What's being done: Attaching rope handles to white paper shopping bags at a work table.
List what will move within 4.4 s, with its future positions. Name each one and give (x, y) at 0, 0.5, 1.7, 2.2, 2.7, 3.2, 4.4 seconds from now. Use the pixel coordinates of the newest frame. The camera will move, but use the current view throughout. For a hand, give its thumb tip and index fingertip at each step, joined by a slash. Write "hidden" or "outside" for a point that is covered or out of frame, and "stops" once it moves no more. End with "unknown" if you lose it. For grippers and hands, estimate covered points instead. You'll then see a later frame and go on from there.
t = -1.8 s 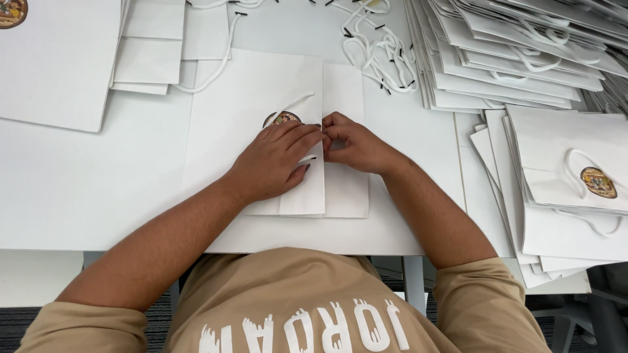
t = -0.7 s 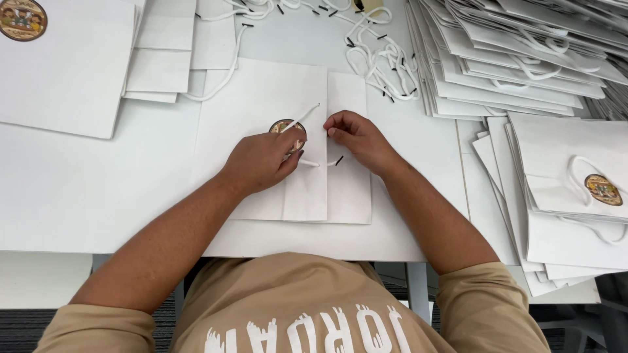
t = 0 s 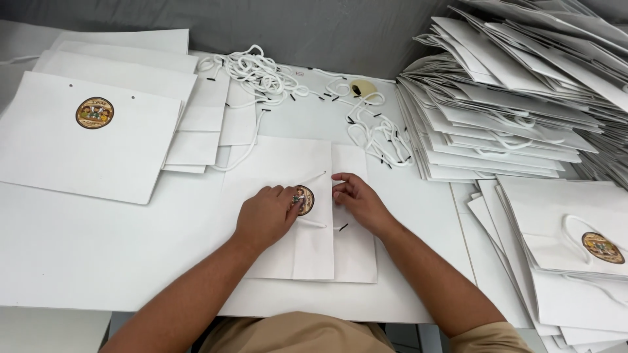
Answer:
white paper bag with round logo: (294, 208) (290, 197) (290, 195) (288, 197) (285, 199) stops
white rope handle with black tips: (299, 186) (273, 187) (289, 223) (267, 233) (259, 236) (258, 237) (274, 231)
left hand: (299, 205)/(291, 195) (331, 244)/(324, 230) (298, 191)/(285, 178) (300, 185)/(290, 150) (288, 186)/(307, 168) (294, 187)/(281, 175) (287, 185)/(293, 168)
right hand: (336, 194)/(331, 178) (341, 194)/(337, 163) (338, 190)/(333, 168) (335, 198)/(328, 169) (327, 204)/(321, 173) (324, 213)/(305, 202) (395, 122)/(395, 123)

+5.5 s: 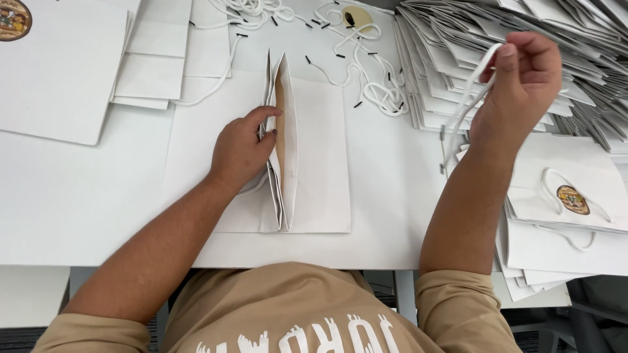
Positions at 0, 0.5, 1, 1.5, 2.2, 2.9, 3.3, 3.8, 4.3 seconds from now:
white rope handle with black tips: (469, 98) (389, 139) (379, 142) (360, 139) (331, 135) (311, 133) (316, 95) (409, 100) (308, 133)
right hand: (506, 44)/(513, 42) (393, 119)/(397, 113) (371, 103)/(372, 103) (300, 101)/(292, 96) (298, 100)/(299, 102) (299, 113)/(291, 112) (353, 80)/(345, 84) (524, 69)/(509, 70) (297, 176)/(298, 174)

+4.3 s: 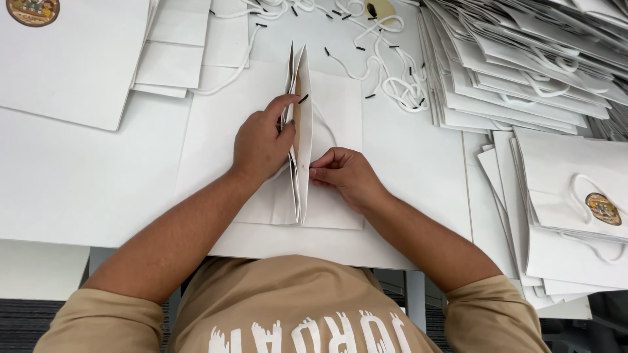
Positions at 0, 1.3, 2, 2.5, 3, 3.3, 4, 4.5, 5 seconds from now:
white rope handle with black tips: (327, 127) (329, 129) (330, 130) (330, 130) (335, 129) (336, 129) (345, 132) (327, 131) (354, 124)
right hand: (314, 171)/(315, 169) (310, 175)/(306, 168) (311, 172)/(308, 164) (306, 174)/(299, 159) (310, 174)/(310, 167) (311, 171)/(313, 165) (308, 175)/(310, 170) (316, 179)/(313, 169) (385, 122)/(379, 117)

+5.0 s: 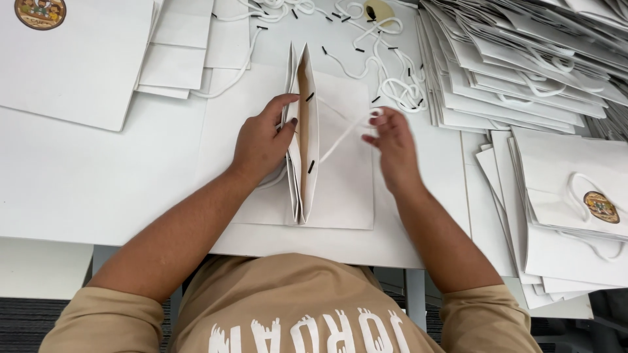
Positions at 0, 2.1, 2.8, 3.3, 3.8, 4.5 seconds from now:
white paper bag with round logo: (289, 145) (591, 207) (580, 209) stops
white paper bag with round logo: (63, 54) (69, 25) (328, 133) (306, 143) (305, 140) (299, 145)
white rope handle with black tips: (272, 181) hidden (577, 190) stops
white rope handle with black tips: hidden hidden hidden (416, 74) (380, 120) (348, 171)
left hand: (292, 124)/(296, 97) (26, 95)/(39, 78) (266, 199)/(274, 186) (344, 184)/(331, 140) (325, 115)/(321, 85) (313, 119)/(316, 98)
right hand: (383, 121)/(377, 116) (572, 128)/(598, 112) (395, 78)/(392, 74) (436, 66)/(437, 58) (396, 70)/(387, 54) (332, 100)/(330, 95)

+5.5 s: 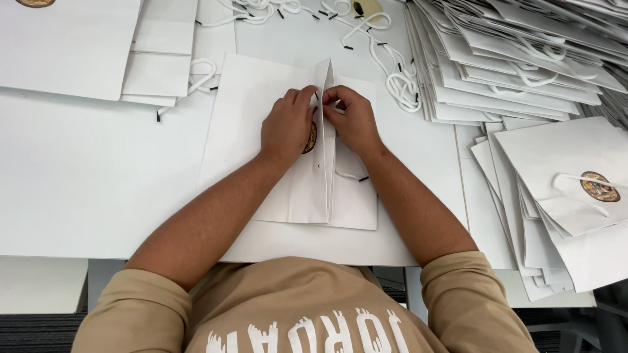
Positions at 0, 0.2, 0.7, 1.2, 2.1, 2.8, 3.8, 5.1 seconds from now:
white paper bag with round logo: (292, 142) (291, 142) (292, 144) (287, 144) (284, 142) (283, 140) (268, 133) (248, 132)
white rope handle with black tips: (341, 172) (340, 173) (321, 115) (300, 126) (286, 130) (286, 134) (252, 108) (226, 110)
left hand: (311, 109)/(312, 91) (305, 118)/(310, 103) (307, 119)/(312, 127) (291, 164)/(288, 158) (311, 173)/(304, 170) (308, 168)/(306, 153) (308, 134)/(324, 104) (282, 122)/(279, 103)
right hand: (323, 108)/(322, 103) (322, 108)/(322, 100) (314, 129)/(316, 93) (316, 143)/(313, 91) (324, 175)/(317, 164) (336, 138)/(340, 150) (336, 138)/(330, 114) (305, 161)/(294, 146)

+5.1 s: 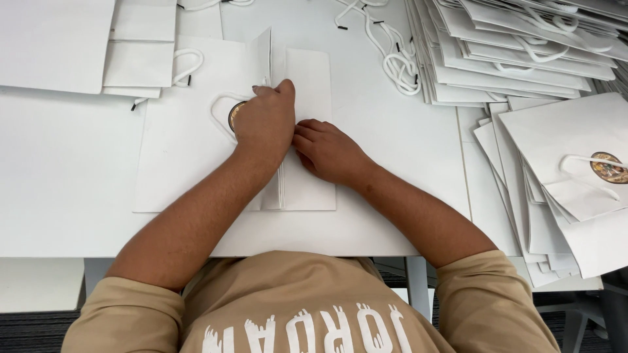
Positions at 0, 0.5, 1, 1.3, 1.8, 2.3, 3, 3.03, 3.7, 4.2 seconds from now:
white paper bag with round logo: (240, 126) (242, 132) (241, 136) (271, 146) (267, 147) (266, 147) (260, 144) stops
white rope handle with black tips: (218, 103) (207, 112) hidden hidden hidden hidden (237, 115) stops
white rope handle with black tips: (399, 72) (399, 72) (396, 64) (397, 77) (431, 66) (403, 125) (383, 133) (382, 133) (366, 139) (322, 101)
left hand: (275, 114)/(272, 95) (268, 118)/(258, 101) (245, 111)/(241, 102) (284, 122)/(289, 118) (285, 126)/(291, 124) stops
right hand: (300, 154)/(289, 139) (293, 159)/(275, 146) (394, 85)/(392, 70) (407, 94)/(418, 92) (471, 57)/(477, 46) (400, 69)/(404, 56) (309, 105)/(306, 111) (307, 105)/(304, 111) (306, 111)/(298, 104) (390, 100)/(384, 99)

